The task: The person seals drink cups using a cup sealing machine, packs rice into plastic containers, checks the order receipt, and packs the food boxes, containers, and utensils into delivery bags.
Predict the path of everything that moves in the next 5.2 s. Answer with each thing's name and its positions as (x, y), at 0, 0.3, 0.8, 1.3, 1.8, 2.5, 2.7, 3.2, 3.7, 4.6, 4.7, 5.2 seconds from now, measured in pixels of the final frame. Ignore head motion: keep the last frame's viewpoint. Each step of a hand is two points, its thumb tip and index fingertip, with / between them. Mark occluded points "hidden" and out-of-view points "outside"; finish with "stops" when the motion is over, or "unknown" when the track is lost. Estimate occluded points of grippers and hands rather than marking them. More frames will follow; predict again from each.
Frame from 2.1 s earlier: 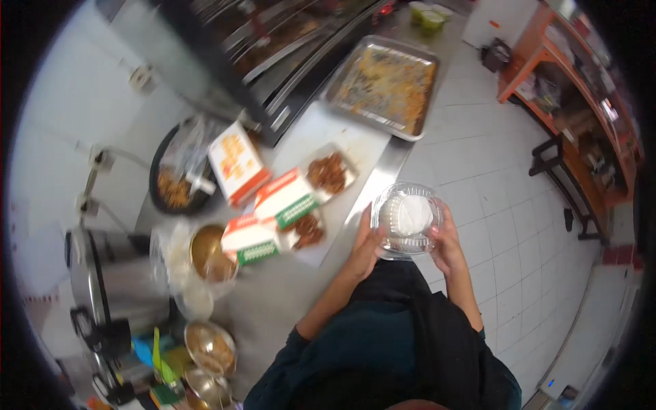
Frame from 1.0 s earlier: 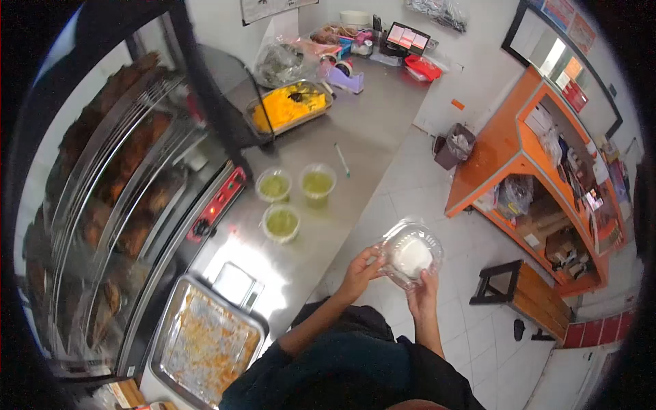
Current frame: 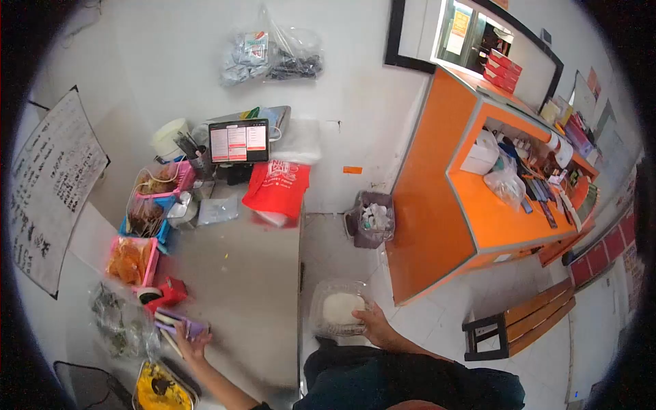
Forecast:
clear plastic rice container: (340, 309) (322, 263) (278, 212) (213, 262) (243, 325) (233, 351) outside hidden hidden hidden hidden hidden
left hand: (174, 324)/(183, 319) (175, 323)/(182, 322) (202, 330)/(198, 336) (236, 286)/(242, 288) (255, 322)/(249, 330) outside outside unknown
right hand: (353, 313)/(355, 297) (331, 262)/(333, 252) (285, 206)/(282, 201) (220, 246)/(210, 251) (231, 301)/(241, 322) (235, 341)/(236, 318) outside unknown

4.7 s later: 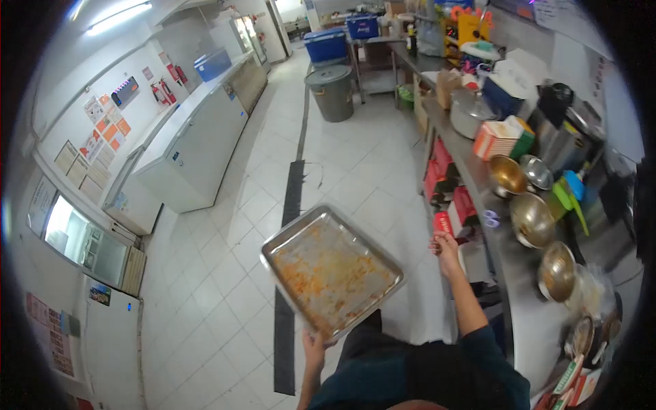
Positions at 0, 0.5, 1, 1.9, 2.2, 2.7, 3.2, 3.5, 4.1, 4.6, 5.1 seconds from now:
greasy metal tray: (331, 272) (323, 139) (304, 92) (317, 34) (324, 32) hidden hidden hidden hidden hidden hidden
left hand: (320, 332)/(316, 322) (309, 163)/(309, 162) (296, 103)/(295, 104) (316, 36)/(314, 37) (327, 31)/(325, 31) (353, 31)/(353, 30) (359, 95)/(363, 98) (370, 111)/(375, 115) (415, 188)/(419, 197) (494, 286)/(490, 294) (556, 395)/(547, 398)
right hand: (439, 239)/(437, 237) (437, 230)/(436, 234) (354, 99)/(354, 101) (385, 81)/(387, 83) (383, 80)/(382, 82) (343, 91)/(342, 95) (318, 127)/(316, 130) (345, 133)/(343, 136) (315, 192)/(312, 192) (409, 356)/(405, 355) outside

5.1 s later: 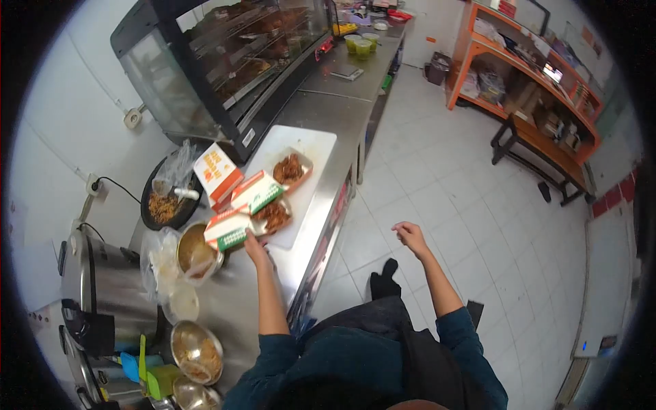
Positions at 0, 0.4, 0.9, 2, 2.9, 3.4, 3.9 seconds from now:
orange and green chicken box: (249, 224) (256, 224) (292, 138) (305, 100) (339, 70) (380, 25) (372, 34)
orange and green chicken box: (273, 182) (272, 178) (311, 119) (325, 86) (414, 49) (376, 35) (372, 29)
left hand: (246, 230)/(257, 232) (257, 230)/(266, 235) (291, 146)/(295, 154) (281, 113)/(280, 117) (334, 66)/(328, 75) (371, 24)/(371, 26) (362, 32)/(366, 38)
right hand: (392, 228)/(389, 229) (300, 153)/(301, 155) (339, 104)/(341, 108) (348, 80)/(346, 85) (431, 46)/(429, 49) (392, 33)/(390, 36) (386, 26)/(382, 25)

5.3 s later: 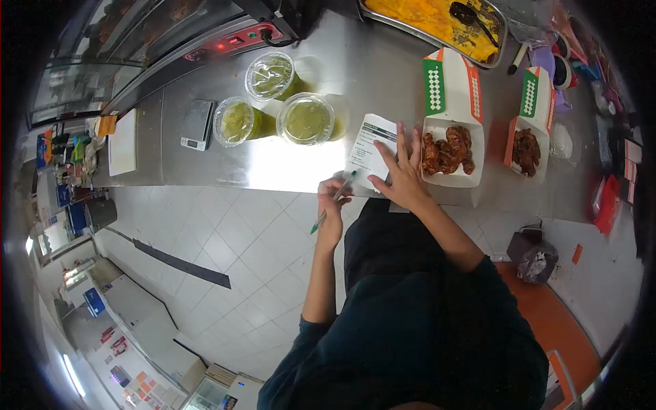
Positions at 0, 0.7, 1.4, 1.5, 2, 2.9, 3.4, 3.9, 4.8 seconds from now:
orange and green chicken box: (452, 125) (452, 125) (452, 125) (452, 125) (452, 125) (452, 125) (446, 130) (451, 150) (447, 132)
green pen: (334, 201) (343, 211) (340, 180) (340, 182) (336, 196) (353, 168) (362, 153) stops
left hand: (326, 189)/(341, 186) (335, 203)/(356, 192) (352, 151)/(349, 163) (354, 151)/(351, 163) (346, 163)/(347, 175) (381, 138)/(372, 117) (420, 105)/(414, 71) (418, 165)/(430, 156) (486, 167)/(481, 144)
right hand: (375, 177)/(379, 144) (377, 176)/(381, 142) (374, 177)/(395, 131) (374, 176)/(394, 131) (374, 178)/(381, 145) (440, 177)/(445, 154) (486, 107)/(487, 79) (471, 176)/(484, 152) (471, 163)/(488, 147)

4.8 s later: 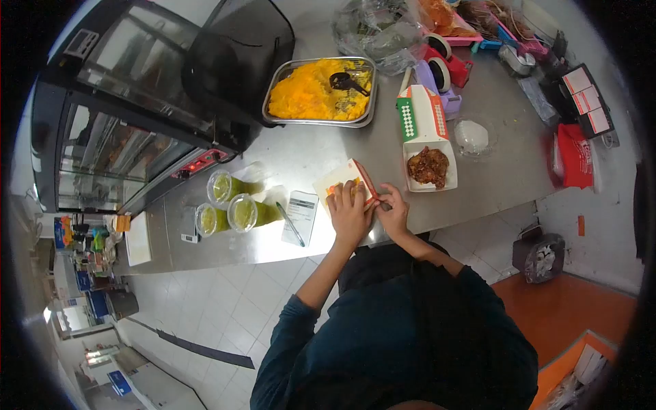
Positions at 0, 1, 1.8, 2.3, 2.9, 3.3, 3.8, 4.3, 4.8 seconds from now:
orange and green chicken box: (345, 188) (323, 175) (323, 175) (323, 175) (323, 175) (323, 175) (323, 175) (327, 172) (446, 154)
orange and green chicken box: (426, 141) (423, 156) (419, 162) (419, 163) (426, 170) (464, 192) (425, 159) (417, 154) (409, 163)
left hand: (376, 202)/(360, 186) (392, 153)/(391, 127) (437, 196)/(439, 165) (447, 185)/(447, 164) (456, 92)/(451, 97) (440, 114)/(436, 115) (427, 169)/(392, 145) (341, 196)/(318, 159) (430, 146)/(425, 105)
right hand: (375, 203)/(382, 184) (453, 144)/(446, 117) (447, 177)/(451, 160) (451, 191)/(466, 164) (444, 196)/(449, 157) (479, 210)/(487, 179) (439, 175)/(445, 147) (421, 193)/(418, 142) (452, 187)/(472, 149)

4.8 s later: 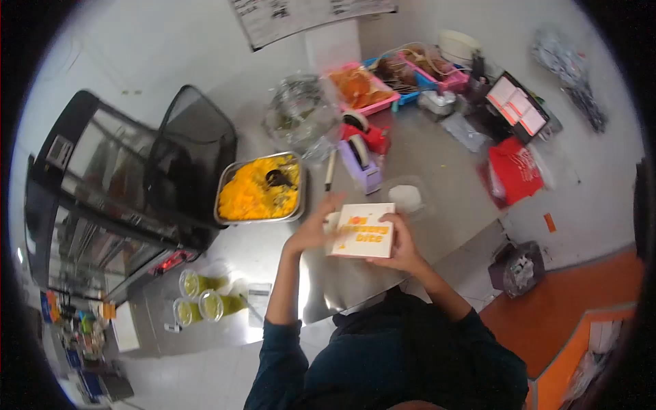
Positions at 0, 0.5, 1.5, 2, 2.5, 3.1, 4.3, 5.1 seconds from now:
clear plastic rice container: (406, 198) (406, 198) (406, 198) (406, 198) (406, 198) (406, 198) (328, 212) (445, 141)
orange and green chicken box: (364, 231) (463, 236) (331, 232) (344, 229) (344, 229) (344, 229) (374, 230) (451, 174)
orange and green chicken box: (332, 228) (332, 228) (332, 228) (332, 228) (332, 228) (332, 228) hidden (448, 184)
paper order receipt: (259, 304) (259, 304) (259, 304) (298, 286) (356, 289) (421, 201) (350, 231) (447, 147)
green pen: (251, 309) (251, 309) (251, 309) (276, 287) (266, 280) stops
left hand: (345, 230)/(337, 193) (372, 182)/(369, 180) (288, 283)/(282, 277) (283, 299)/(273, 290) (309, 216)/(308, 209) (375, 176)/(373, 181) (332, 216)/(313, 203) (457, 143)/(426, 139)
right hand: (371, 259)/(381, 222) (459, 253)/(481, 235) (337, 253)/(342, 224) (301, 296)/(293, 280) (362, 291)/(367, 263) (428, 200)/(428, 187) (358, 233)/(373, 210) (470, 139)/(458, 144)

